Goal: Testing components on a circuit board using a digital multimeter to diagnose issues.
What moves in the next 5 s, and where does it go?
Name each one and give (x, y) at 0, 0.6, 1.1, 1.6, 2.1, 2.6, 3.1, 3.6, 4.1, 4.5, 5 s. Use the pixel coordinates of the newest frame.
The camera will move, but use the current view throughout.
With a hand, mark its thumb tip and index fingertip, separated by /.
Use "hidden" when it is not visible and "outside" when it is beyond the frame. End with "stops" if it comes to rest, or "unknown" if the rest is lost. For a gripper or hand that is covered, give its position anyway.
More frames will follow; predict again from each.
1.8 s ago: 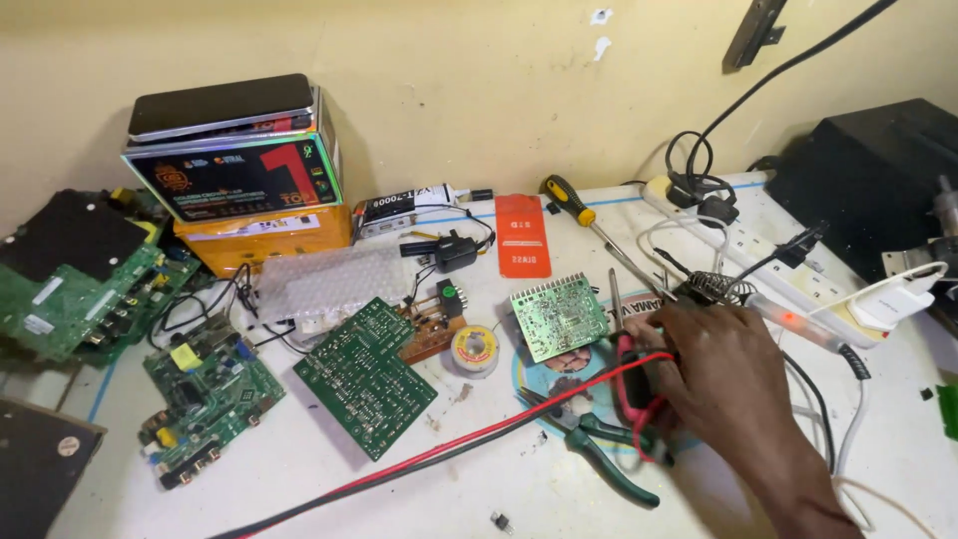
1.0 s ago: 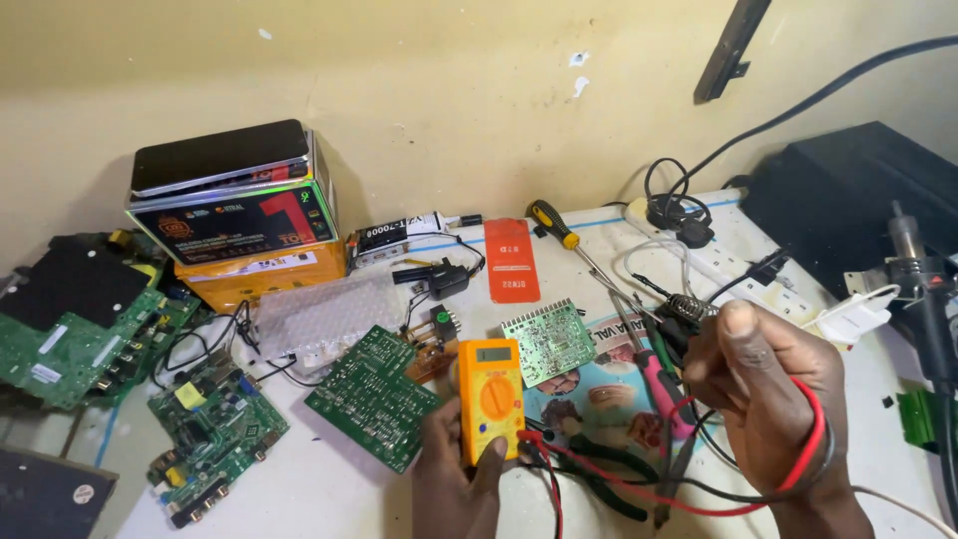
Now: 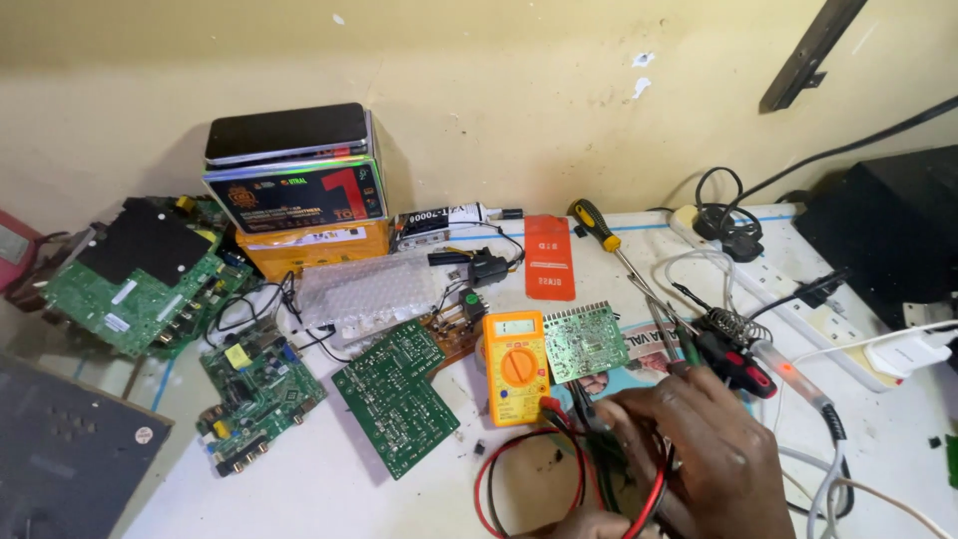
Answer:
yellow digital multimeter: (516, 367) (516, 367) (497, 350) (489, 350) stops
small green circuit board with heatsink: (584, 341) (584, 341) (584, 341) (584, 341) (584, 341) (584, 341) (584, 341) (584, 341) (588, 320) (678, 333) (626, 375)
green-handled pliers: (596, 442) (596, 442) (596, 442) (596, 442) (596, 442) (596, 442) (596, 442) (596, 442) (596, 442) (613, 290) (618, 283)
test probe with red lead: (662, 449) (689, 451) (694, 399) (620, 423) (549, 446) (525, 476) (522, 470) (518, 471) hidden hidden hidden
test probe with black lead: (648, 446) (719, 470) (696, 419) (626, 451) (563, 467) (639, 465) (615, 470) (653, 437) (640, 345) (767, 388) (706, 402)
right hand: (612, 403)/(618, 401) (640, 458)/(655, 452) (647, 365)/(644, 387) (584, 424)/(598, 412) (537, 461)/(536, 439) (591, 432)/(593, 420) (568, 443)/(573, 442) (598, 409)/(582, 388) (612, 346)/(602, 316) (725, 346)/(719, 338) (669, 374)/(656, 363)

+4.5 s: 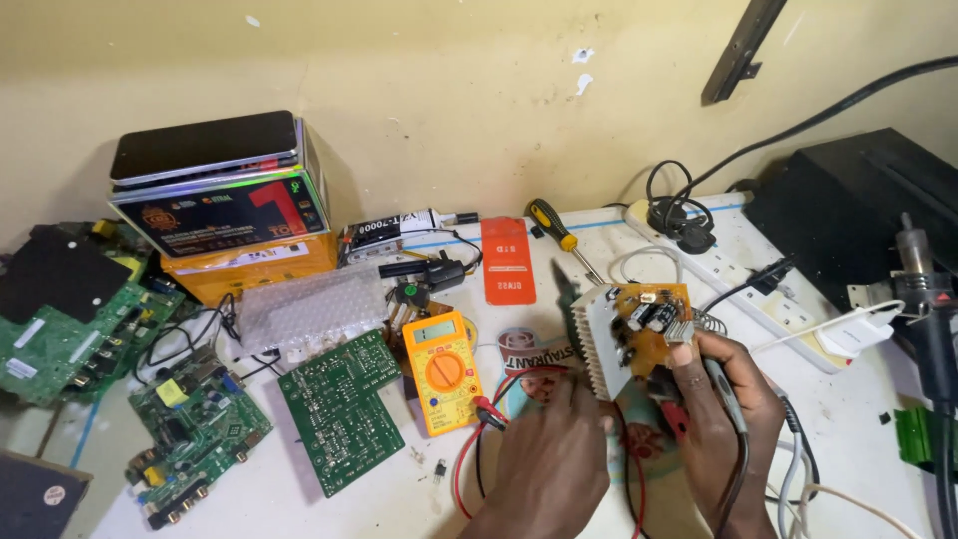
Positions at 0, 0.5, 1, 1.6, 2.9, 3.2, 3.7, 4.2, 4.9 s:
small green circuit board with heatsink: (635, 335) (587, 381) (595, 334) (558, 370) (561, 364) (526, 337) (528, 348) stops
test probe with red lead: hidden hidden hidden hidden (521, 421) (494, 397) (480, 402) (482, 409) (479, 411)
test probe with black lead: (721, 389) (665, 406) (678, 392) (627, 409) (624, 439) (604, 384) (611, 389) (588, 424) (601, 418)
left hand: (606, 430)/(590, 418) (571, 447)/(556, 425) (594, 448)/(574, 427) (545, 475)/(569, 440) (541, 412)/(541, 381) (516, 393)/(519, 374) (505, 396)/(510, 377) (514, 406)/(521, 394) (509, 409)/(517, 390)
right hand: (679, 349)/(673, 341) (626, 380)/(615, 369) (633, 367)/(636, 335) (597, 423)/(582, 407) (587, 404)/(580, 385) (576, 373)/(565, 339) (566, 382)/(571, 374) (548, 407)/(555, 402) (556, 399)/(561, 386)

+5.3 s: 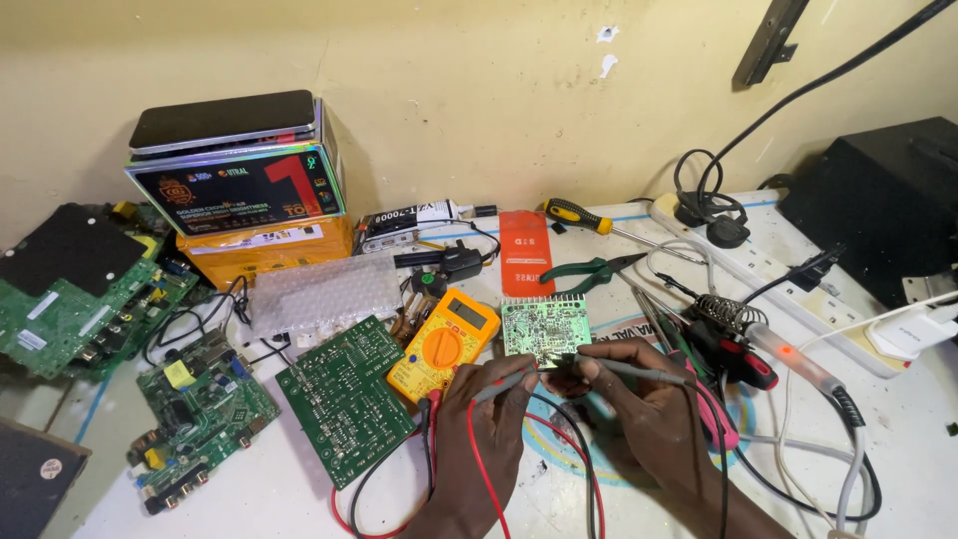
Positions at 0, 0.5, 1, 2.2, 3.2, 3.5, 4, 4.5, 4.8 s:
right hand: (586, 365)/(584, 354) (584, 364)/(580, 357) (578, 361)/(572, 358) stops

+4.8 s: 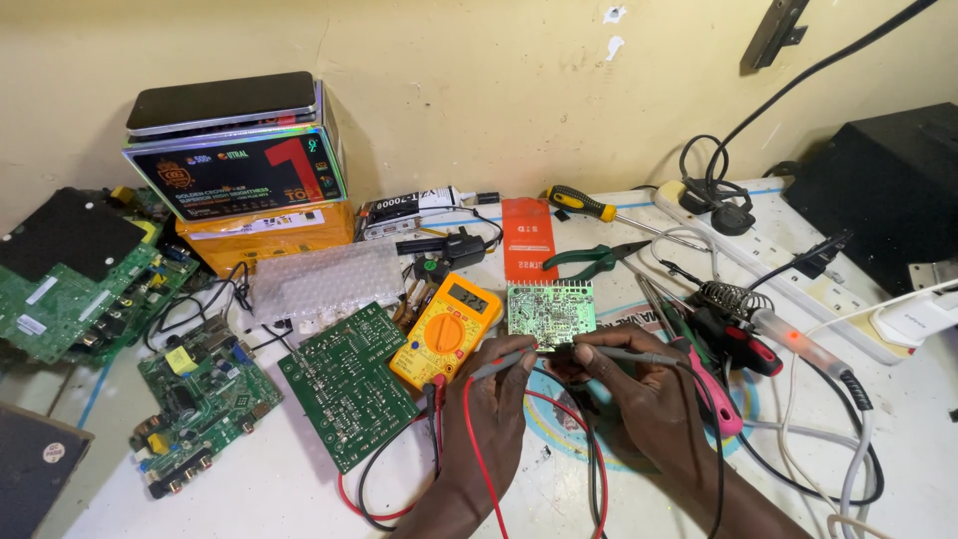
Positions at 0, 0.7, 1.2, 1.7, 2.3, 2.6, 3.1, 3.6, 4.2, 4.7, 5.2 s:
test probe with red lead: (500, 362) (499, 365) (546, 408) (670, 350) (629, 374) (632, 372) (631, 368) stops
test probe with black lead: (627, 355) (633, 360) (585, 405) (506, 381) (492, 353) stops
left hand: (529, 358)/(538, 348) (530, 359)/(534, 343) (558, 406)/(569, 356) (522, 370)/(544, 333) (518, 351)/(525, 341) stops
right hand: (581, 348)/(575, 348) (588, 352)/(594, 348) (567, 400)/(568, 369) (622, 341)/(631, 335) (582, 364)/(593, 358) (583, 361)/(593, 356) (580, 359)/(593, 357) (581, 357)/(594, 360) (579, 354)/(593, 360) stops

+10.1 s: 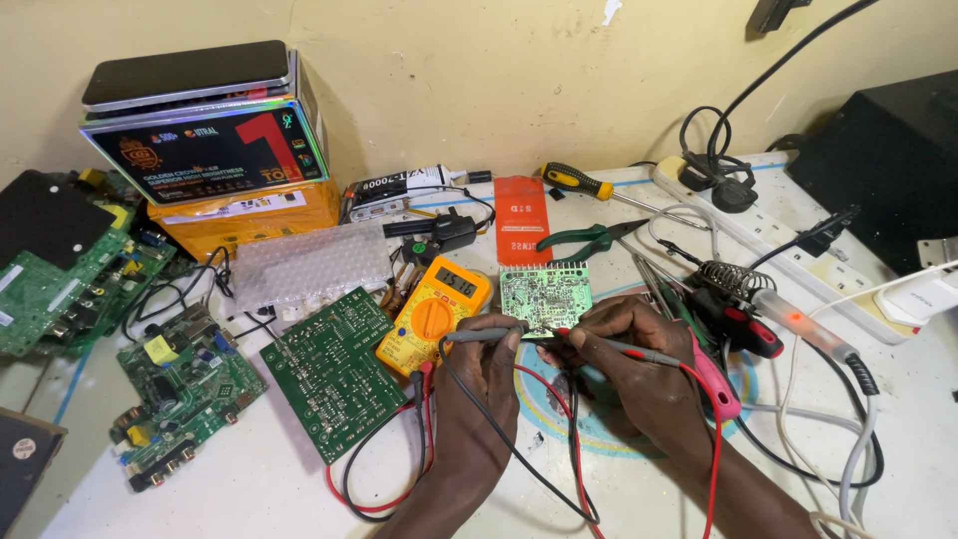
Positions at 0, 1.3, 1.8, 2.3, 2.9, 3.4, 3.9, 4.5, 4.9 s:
small green circuit board with heatsink: (545, 298) (545, 298) (545, 298) (545, 298) (545, 298) (545, 300) (549, 297) (555, 312) (558, 313)
test probe with red lead: (624, 347) (625, 349) (651, 343) (648, 345) (634, 356) (648, 352) (674, 342) (662, 348) (659, 343)
test probe with black lead: (481, 334) (480, 335) (481, 334) (481, 334) (481, 337) (476, 337) (461, 338) (480, 343) (474, 344)
left hand: (510, 333)/(517, 330) (511, 334)/(518, 330) (511, 334)/(516, 330) (510, 334)/(517, 329) (511, 337)/(516, 329) (508, 335)/(515, 327) (502, 334)/(502, 318) (519, 342)/(522, 332) (506, 341)/(516, 331)
right hand: (571, 336)/(586, 344) (576, 337)/(590, 343) (604, 325)/(619, 339) (604, 326)/(619, 340) (582, 342)/(598, 347) (597, 334)/(611, 333) (634, 319)/(638, 308) (614, 321)/(622, 314) (617, 315)/(614, 302)

